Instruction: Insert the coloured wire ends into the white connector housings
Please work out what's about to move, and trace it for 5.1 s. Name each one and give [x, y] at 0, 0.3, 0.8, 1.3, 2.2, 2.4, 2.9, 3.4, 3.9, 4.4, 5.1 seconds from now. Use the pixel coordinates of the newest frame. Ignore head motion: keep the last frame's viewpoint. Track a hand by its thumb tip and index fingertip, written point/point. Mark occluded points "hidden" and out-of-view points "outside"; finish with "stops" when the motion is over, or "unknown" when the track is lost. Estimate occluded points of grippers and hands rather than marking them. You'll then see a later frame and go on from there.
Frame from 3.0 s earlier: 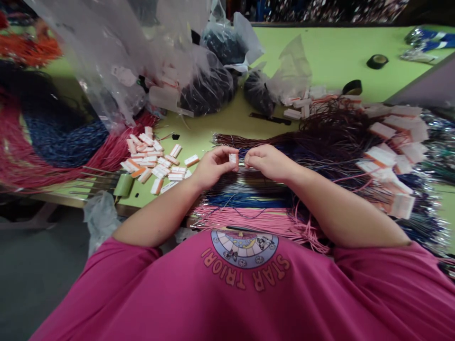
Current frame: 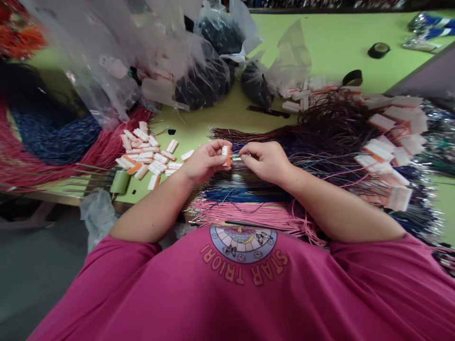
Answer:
white and orange connector housing: [227, 155] [227, 155] [227, 155] [229, 154] [226, 152] [226, 152] [230, 159] [231, 161] [234, 165] [231, 157] [230, 157]
thin blue wire: hidden hidden hidden hidden [247, 196] [266, 191] [237, 170] [242, 164] [241, 168] hidden hidden
left hand: [231, 159]/[230, 145] [231, 159]/[229, 145] [235, 162]/[230, 148] [237, 164]/[232, 150] [230, 160]/[228, 145] [232, 162]/[229, 146] [233, 167]/[232, 150] [235, 168]/[234, 152] [242, 175]/[236, 158] [235, 168]/[233, 151] [233, 165]/[233, 150]
right hand: [244, 156]/[237, 157] [241, 154]/[242, 159] [240, 157]/[240, 162] [235, 157]/[234, 162] [257, 197]/[258, 204] [273, 195]/[271, 202] [237, 175]/[231, 177] [247, 165]/[242, 168] [241, 169]/[241, 172] [255, 211]/[259, 215] [257, 215]/[259, 221]

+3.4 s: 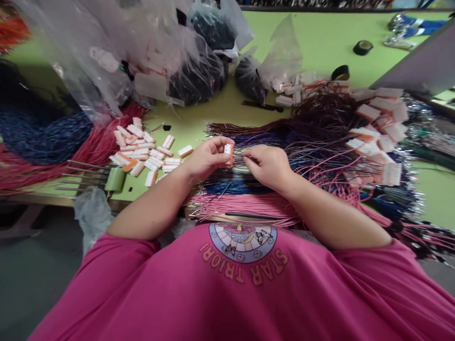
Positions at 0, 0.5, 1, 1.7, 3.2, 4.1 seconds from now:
thin pink wire: hidden hidden [250, 204] [253, 202] [238, 165] [238, 169]
left hand: [234, 159]/[231, 144] [241, 165]/[233, 150] [233, 159]/[230, 144] [231, 157]/[231, 142] [234, 161]/[233, 145] [241, 169]/[234, 152]
right hand: [245, 157]/[240, 160] [239, 161]/[238, 165] [254, 201]/[258, 205] [256, 205]/[259, 211] [244, 167]/[240, 171] [239, 171]/[241, 176]

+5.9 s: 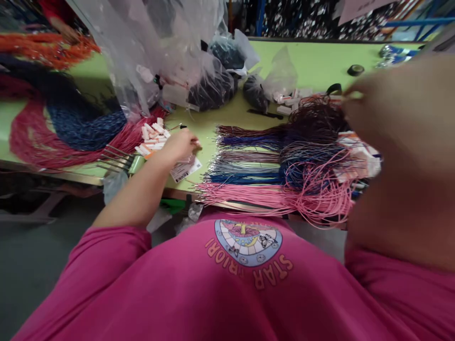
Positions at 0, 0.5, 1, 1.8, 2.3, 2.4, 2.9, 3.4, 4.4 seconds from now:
white and orange connector housing: [195, 142] [199, 137] [236, 133] [237, 131] [237, 131] [237, 132] [240, 136] [226, 120] [225, 121]
thin brown wire: hidden [248, 127] [277, 108] [243, 138] [245, 141] [244, 141] [244, 145] hidden hidden
left hand: [198, 144]/[197, 144] [204, 142]/[204, 142] [242, 144]/[239, 136] [242, 145]/[238, 137] [242, 145]/[238, 136] [243, 146]/[238, 138] [246, 150]/[241, 142] [228, 131]/[224, 123] [227, 131]/[223, 123]
right hand: [326, 96]/[327, 94] [252, 130]/[251, 133] [275, 108]/[271, 111] [249, 140]/[245, 144] [248, 140]/[245, 146] [247, 140]/[244, 147] [244, 142]/[242, 147] [261, 135]/[258, 141] [259, 135]/[257, 139]

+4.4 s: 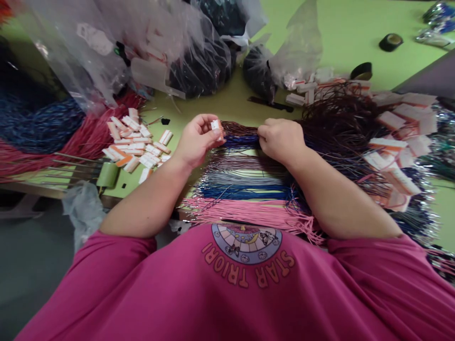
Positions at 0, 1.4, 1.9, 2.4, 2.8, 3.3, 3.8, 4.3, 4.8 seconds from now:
white and orange connector housing: [216, 127] [232, 146] [236, 153] [234, 147] [223, 133] [223, 133] [225, 137] [233, 147] [231, 146]
thin dark blue wire: [256, 136] [242, 144] [241, 149] [239, 146] hidden hidden hidden hidden hidden
thin purple-brown wire: hidden hidden hidden hidden [243, 159] [249, 151] [241, 156] [233, 169] [242, 144]
left hand: [221, 132]/[216, 120] [239, 154]/[234, 139] [244, 162]/[237, 148] [239, 157]/[235, 142] [226, 140]/[224, 126] [226, 141]/[225, 128] [229, 145]/[228, 131] [238, 155]/[234, 138] [237, 152]/[231, 137]
right hand: [262, 136]/[259, 139] [249, 146]/[246, 152] [243, 149]/[242, 156] [243, 145]/[242, 151] [250, 161]/[248, 164] [257, 152]/[252, 155] [248, 156]/[247, 161] [240, 169]/[231, 175] [247, 144]/[239, 147]

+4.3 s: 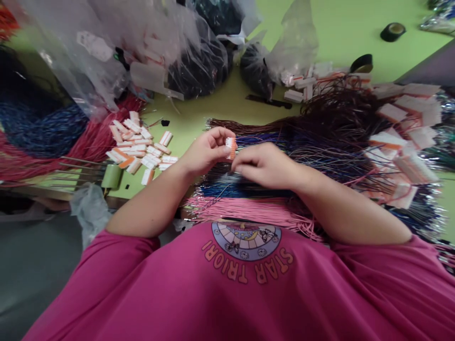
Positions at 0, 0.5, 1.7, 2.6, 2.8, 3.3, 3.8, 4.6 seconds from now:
white and orange connector housing: [230, 146] [228, 145] [230, 146] [220, 136] [222, 137] [221, 138] [228, 146] [228, 146]
thin purple-brown wire: [231, 168] [240, 143] [238, 148] hidden hidden hidden hidden hidden
thin grey wire: hidden hidden hidden [236, 166] [236, 166] [233, 173] [240, 151] [239, 149]
left hand: [235, 153]/[231, 137] [235, 151]/[229, 136] [240, 156]/[231, 140] [224, 143]/[224, 129] [225, 144]/[225, 131] [224, 144]/[225, 131] [234, 152]/[231, 137] [236, 153]/[231, 139]
right hand: [238, 167]/[229, 174] [244, 142]/[237, 145] [245, 147]/[241, 155] [243, 168]/[241, 171] [244, 168]/[242, 171] [240, 180]/[234, 178] [245, 151]/[238, 155] [246, 151]/[246, 154]

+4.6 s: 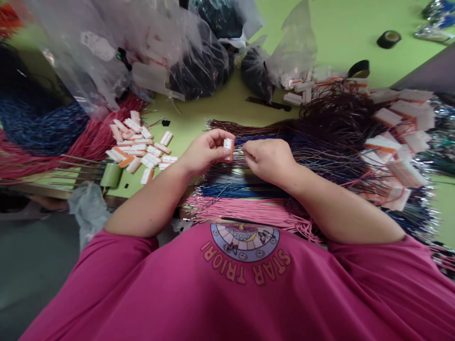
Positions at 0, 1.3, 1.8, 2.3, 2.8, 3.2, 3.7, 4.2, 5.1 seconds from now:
thin blue wire: hidden [242, 190] [243, 187] [244, 207] [243, 156] [242, 156] [240, 157] [239, 159] [255, 153]
left hand: [236, 154]/[231, 140] [229, 147]/[228, 134] [230, 149]/[230, 137] [233, 155]/[231, 140] [234, 161]/[233, 142] [236, 159]/[233, 143] [238, 162]/[233, 145] [239, 167]/[233, 149] [233, 153]/[228, 138]
right hand: [246, 152]/[246, 155] [249, 192]/[250, 194] [250, 188]/[249, 191] [254, 214]/[247, 214] [249, 158]/[242, 158] [247, 160]/[247, 162] [243, 160]/[244, 163] [239, 162]/[240, 165] [256, 162]/[257, 167]

